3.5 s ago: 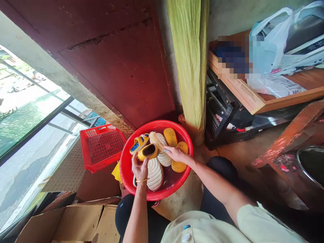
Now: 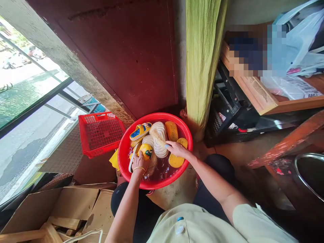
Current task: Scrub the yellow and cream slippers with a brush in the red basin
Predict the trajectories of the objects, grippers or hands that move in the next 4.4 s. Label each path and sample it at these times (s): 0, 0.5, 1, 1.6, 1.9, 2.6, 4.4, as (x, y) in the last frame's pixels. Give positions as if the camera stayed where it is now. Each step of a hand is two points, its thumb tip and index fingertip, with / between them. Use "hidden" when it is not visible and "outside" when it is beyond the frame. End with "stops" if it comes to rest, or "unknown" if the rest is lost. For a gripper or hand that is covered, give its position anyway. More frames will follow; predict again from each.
scrub brush: (159, 140) (166, 128) (169, 128) (166, 129) (170, 132) (154, 135) (169, 134)
yellow clog with green charm: (143, 154) (141, 161) stops
cream clog: (159, 138) (162, 136) (168, 138) (165, 149) (165, 149) (147, 143) (157, 157)
left hand: (149, 161)/(141, 153) (170, 150)/(158, 144) (157, 148)/(153, 143) (161, 163)/(158, 152) (159, 160)/(157, 152) (142, 155)/(146, 149) (148, 172)/(143, 162)
right hand: (167, 147)/(165, 143) (172, 139)/(171, 135) (174, 139)/(173, 134) (174, 143)/(170, 138) (176, 143)/(172, 139) (166, 152)/(162, 145) (174, 146)/(171, 142)

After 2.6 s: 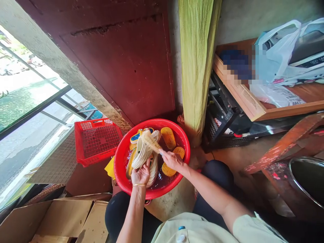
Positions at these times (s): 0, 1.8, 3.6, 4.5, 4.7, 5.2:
scrub brush: (151, 142) (167, 140) hidden (169, 162) (171, 140) (159, 149)
cream clog: (143, 151) (150, 162) (155, 150) (153, 156) (153, 157) (158, 152)
left hand: (139, 163)/(143, 156) (145, 180)/(140, 169) (163, 168)/(156, 167) unknown
right hand: (164, 159)/(160, 151) (171, 152)/(169, 148) unknown

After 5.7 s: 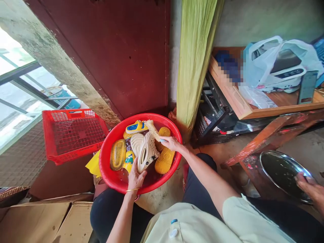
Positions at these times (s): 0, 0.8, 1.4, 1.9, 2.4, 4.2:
scrub brush: (154, 132) (165, 133) (169, 127) (147, 146) (156, 131) (156, 162)
cream clog: (146, 152) (128, 146) (125, 147) stops
yellow clog with green charm: (164, 136) (164, 136) (162, 135) (154, 143) (150, 151) (146, 151)
left hand: (145, 171)/(138, 158) (132, 154)/(126, 147) (164, 144)/(158, 138) (147, 149)/(149, 150) (141, 153)/(147, 153) (142, 155)/(144, 154)
right hand: (163, 143)/(160, 139) (171, 141)/(168, 139) (176, 138)/(173, 134) (160, 157)/(155, 149) (163, 145)/(160, 140) (165, 167)/(160, 167)

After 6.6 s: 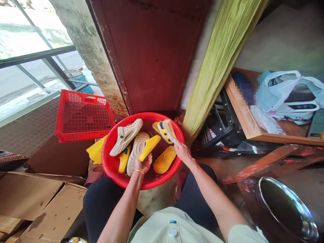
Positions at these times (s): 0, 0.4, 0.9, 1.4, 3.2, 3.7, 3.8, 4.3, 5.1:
scrub brush: (171, 132) (171, 135) (175, 131) (178, 124) hidden (160, 132) (155, 135) (157, 142) (155, 140)
yellow and blue slipper: (162, 130) (162, 130) (165, 134) (167, 134) (148, 146) (152, 143) (150, 148) (152, 154) (151, 155)
right hand: (176, 146)/(175, 139) (176, 145)/(172, 142) (180, 143)/(176, 138) (181, 138)/(179, 132) unknown

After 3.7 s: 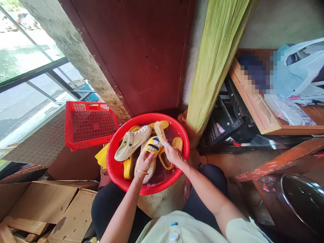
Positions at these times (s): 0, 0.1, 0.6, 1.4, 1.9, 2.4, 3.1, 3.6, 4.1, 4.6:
scrub brush: (160, 134) (155, 138) (158, 145) (157, 142) (156, 144) (143, 154) (150, 148) (156, 138) (158, 152) (166, 142)
yellow and blue slipper: (151, 148) (150, 153) (154, 159) (154, 159) (148, 155) (152, 151) (151, 153) (147, 148) (151, 152) (152, 152)
left hand: (155, 153)/(153, 152) (159, 155)/(155, 156) (162, 162)/(160, 161) (159, 163)/(161, 160) (146, 163)/(138, 159) (147, 162)/(145, 158) (149, 161)/(147, 159) (145, 159)/(146, 150) (151, 165)/(137, 154) (151, 165)/(139, 155)
right hand: (166, 150)/(163, 143) (164, 153)/(161, 146) (171, 155)/(166, 150) (168, 158)/(163, 152) (166, 158)/(162, 151) (159, 166)/(154, 158) (162, 159)/(158, 151) (166, 153)/(163, 145) (169, 165)/(164, 160) (172, 155)/(169, 150)

